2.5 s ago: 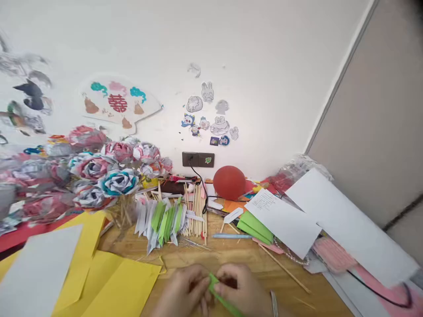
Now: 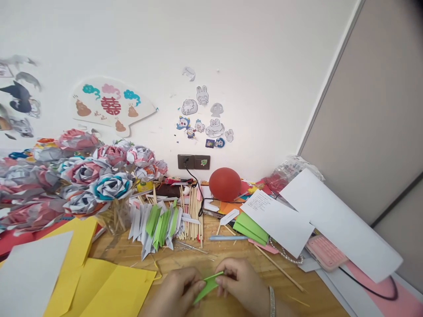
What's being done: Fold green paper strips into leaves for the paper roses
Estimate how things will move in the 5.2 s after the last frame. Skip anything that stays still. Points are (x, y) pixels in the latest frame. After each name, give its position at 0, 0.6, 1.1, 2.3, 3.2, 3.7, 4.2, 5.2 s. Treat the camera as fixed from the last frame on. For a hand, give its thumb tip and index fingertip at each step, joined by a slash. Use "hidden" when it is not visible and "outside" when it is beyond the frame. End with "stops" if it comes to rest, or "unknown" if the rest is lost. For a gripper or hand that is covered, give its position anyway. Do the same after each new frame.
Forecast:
green paper strip: (207, 287) (208, 289) (207, 296) (206, 271) (196, 269) (198, 276) (200, 267) (208, 262)
left hand: (203, 281)/(197, 300) (206, 283)/(196, 304) (208, 285)/(196, 304) (202, 277)/(207, 268) (190, 264)/(195, 245) (192, 264)/(193, 244) (201, 266)/(183, 233) (208, 288)/(209, 274)
right hand: (213, 281)/(216, 282) (213, 273)/(217, 285) (211, 273)/(218, 295) (222, 260)/(218, 263) (211, 286)/(205, 278) (209, 295)/(202, 269) (213, 293)/(205, 278) (208, 285)/(208, 288)

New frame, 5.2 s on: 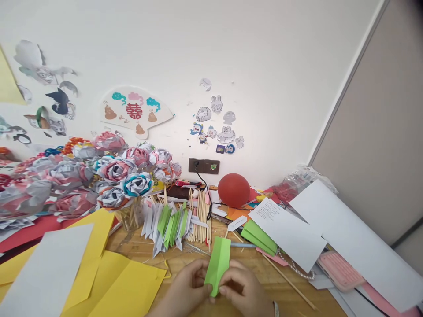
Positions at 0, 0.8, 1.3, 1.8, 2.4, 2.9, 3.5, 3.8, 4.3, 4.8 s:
green paper strip: (217, 265) (217, 265) (218, 268) (221, 266) (209, 275) (216, 286) (220, 299) (227, 307) (226, 310) (227, 313)
right hand: (218, 288)/(217, 292) (223, 291)/(218, 283) (217, 291)/(215, 284) (225, 272)/(220, 270) (220, 283)/(217, 282) unknown

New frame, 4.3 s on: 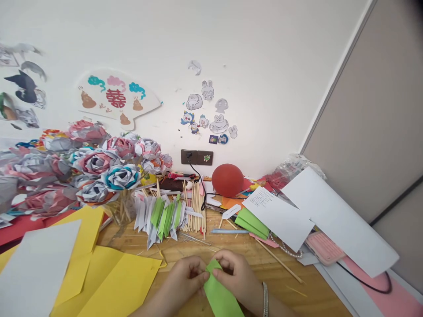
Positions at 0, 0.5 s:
left hand: (216, 273)/(205, 281) (215, 265)/(207, 278)

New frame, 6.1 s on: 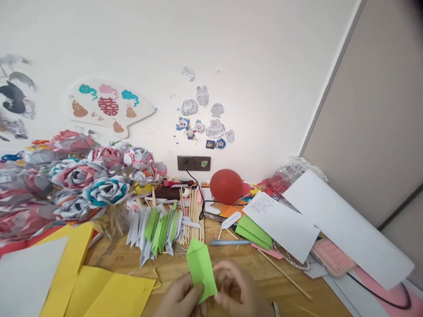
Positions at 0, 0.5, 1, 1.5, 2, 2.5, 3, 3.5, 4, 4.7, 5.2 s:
green paper strip: hidden (207, 274) (209, 276) (211, 283) (211, 284) (213, 285) (217, 311) (219, 316) (220, 312) outside outside
right hand: (214, 298)/(211, 283) (213, 302)/(210, 308) (213, 302)/(214, 295) (216, 308)/(218, 296) (231, 274)/(231, 251) (224, 285)/(219, 289) (219, 294)/(222, 303) (218, 296)/(218, 301) (213, 302)/(221, 300) (220, 299)/(209, 301) (215, 294)/(211, 296)

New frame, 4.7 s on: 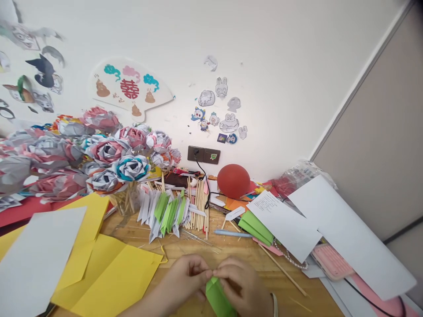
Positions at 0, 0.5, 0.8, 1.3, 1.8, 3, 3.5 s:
left hand: (219, 274)/(208, 281) (222, 274)/(209, 286) (224, 277)/(210, 288) (224, 282)/(210, 289) (218, 281)/(209, 289) (219, 275)/(207, 284) (219, 274)/(205, 288)
right hand: (222, 281)/(211, 280) (217, 276)/(213, 277) (218, 275)/(212, 279) (220, 275)/(212, 274) (220, 277)/(212, 275) (215, 286)/(209, 274) (216, 279)/(211, 271)

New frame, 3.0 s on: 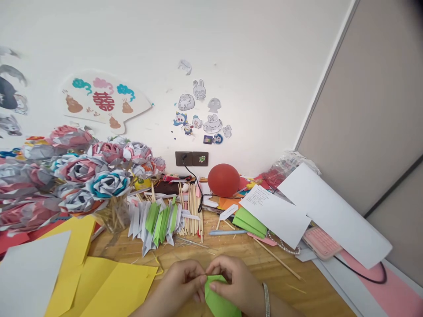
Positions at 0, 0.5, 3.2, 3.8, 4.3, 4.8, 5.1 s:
green paper strip: (221, 298) (219, 295) (212, 269) (210, 265) (211, 268) (210, 266) (212, 263)
left hand: (214, 276)/(204, 287) (214, 275)/(202, 292) (207, 265)/(194, 281) (203, 258)/(194, 275) (207, 260)/(195, 278) (205, 258)/(199, 275) (202, 256)/(201, 269)
right hand: (213, 288)/(205, 277) (212, 281)/(207, 273) (221, 258)/(215, 258) (217, 265)/(216, 260) (218, 268)/(217, 265) (218, 258)/(218, 264) (219, 254)/(219, 261)

